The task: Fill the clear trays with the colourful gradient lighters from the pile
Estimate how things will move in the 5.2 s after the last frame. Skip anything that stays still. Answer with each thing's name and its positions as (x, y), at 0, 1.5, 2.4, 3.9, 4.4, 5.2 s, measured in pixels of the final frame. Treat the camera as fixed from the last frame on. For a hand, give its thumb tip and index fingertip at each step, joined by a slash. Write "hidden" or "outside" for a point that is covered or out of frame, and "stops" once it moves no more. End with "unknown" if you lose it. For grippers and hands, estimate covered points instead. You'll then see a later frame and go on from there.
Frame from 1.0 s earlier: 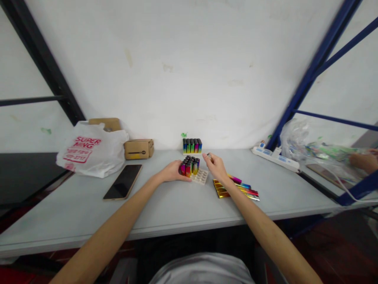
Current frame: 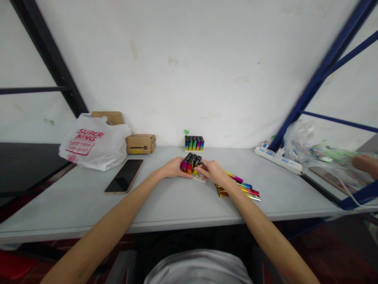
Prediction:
magenta and gold lighter: (235, 177) (233, 159) (210, 156) (195, 168) stops
green and gold lighter: hidden (232, 176) (232, 176) (232, 176) (230, 173) (214, 156)
right hand: (195, 168)/(198, 169) (231, 158)/(227, 159) (205, 153)/(207, 161) (192, 170)/(198, 172) (231, 173)/(233, 173) (214, 148)/(213, 151)

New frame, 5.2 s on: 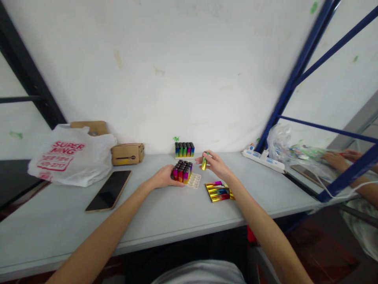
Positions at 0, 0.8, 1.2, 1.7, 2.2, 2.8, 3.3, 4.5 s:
green and gold lighter: (204, 162) (205, 164) (206, 164) (201, 163) (195, 169) stops
pink and gold lighter: (214, 184) hidden hidden hidden hidden hidden (208, 166) (207, 165)
right hand: (204, 154)/(203, 157) (200, 162)/(204, 169) (200, 163)/(206, 170) (196, 164)/(196, 168) (193, 168)/(198, 173) (210, 181)/(209, 178) (209, 167)/(210, 166) (201, 163)/(206, 170)

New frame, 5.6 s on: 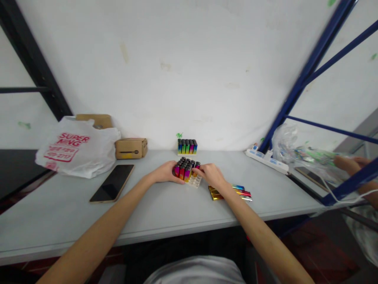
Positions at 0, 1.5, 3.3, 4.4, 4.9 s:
blue and gold lighter: (238, 187) hidden (208, 160) (208, 161) (204, 165)
right hand: (193, 169)/(201, 176) (223, 172)/(220, 169) (208, 155)/(207, 166) (211, 154)/(203, 163) (203, 160)/(205, 164)

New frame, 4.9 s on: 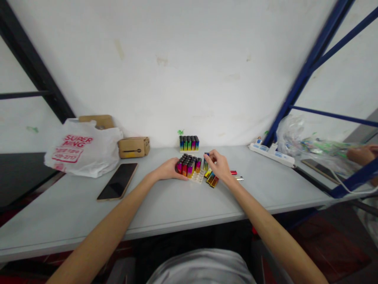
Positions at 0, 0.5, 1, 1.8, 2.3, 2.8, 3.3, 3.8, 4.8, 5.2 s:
blue and gold lighter: (206, 161) (198, 167) (198, 165) (197, 166) (197, 166) (197, 166) (197, 166) (197, 166) hidden hidden
red and gold lighter: (233, 173) (233, 173) (233, 173) (230, 174) (230, 157) (211, 155) (212, 159) (211, 160) (197, 168) (197, 167)
right hand: (205, 156)/(207, 160) (198, 165)/(202, 167) (196, 167)/(202, 171) (233, 175)/(232, 175) (230, 152)/(229, 150) (204, 152)/(205, 158) (206, 158)/(210, 165) (204, 158)/(209, 166) (196, 169)/(204, 175) (194, 171)/(203, 176)

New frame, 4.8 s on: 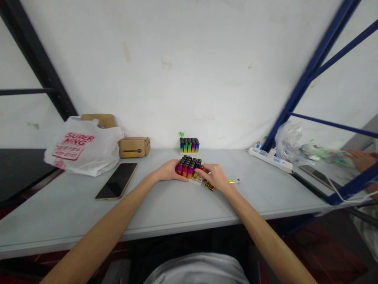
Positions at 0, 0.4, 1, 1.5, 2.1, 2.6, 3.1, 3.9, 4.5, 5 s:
silver and gold lighter: (233, 181) (233, 181) (236, 177) (214, 157) (213, 160) (219, 159) (210, 165) (196, 174) (192, 175) (192, 175)
right hand: (196, 171)/(203, 177) (194, 173)/(202, 178) (233, 179)/(230, 177) (213, 157)/(212, 155) (211, 157)/(206, 158) (213, 157)/(218, 167) unknown

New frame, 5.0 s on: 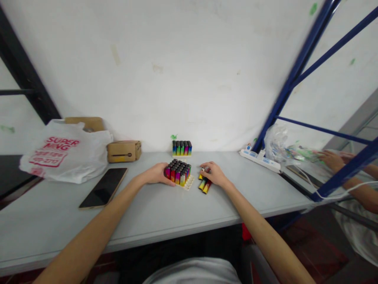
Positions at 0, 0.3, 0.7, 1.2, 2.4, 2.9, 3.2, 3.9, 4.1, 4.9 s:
silver and gold lighter: (202, 173) (201, 168) (209, 161) (207, 162) (195, 171) stops
blue and gold lighter: (203, 184) (203, 184) (203, 184) (203, 184) (203, 184) (203, 184) (203, 184) (204, 169) (205, 167) (206, 161)
right hand: (201, 172)/(201, 167) (198, 171)/(201, 166) (207, 157)/(208, 158) (203, 161)/(206, 169) (195, 168)/(198, 176) (192, 175)/(194, 178) (205, 168)/(207, 170) (202, 170)/(202, 170) (202, 165)/(201, 164) (201, 160)/(201, 163)

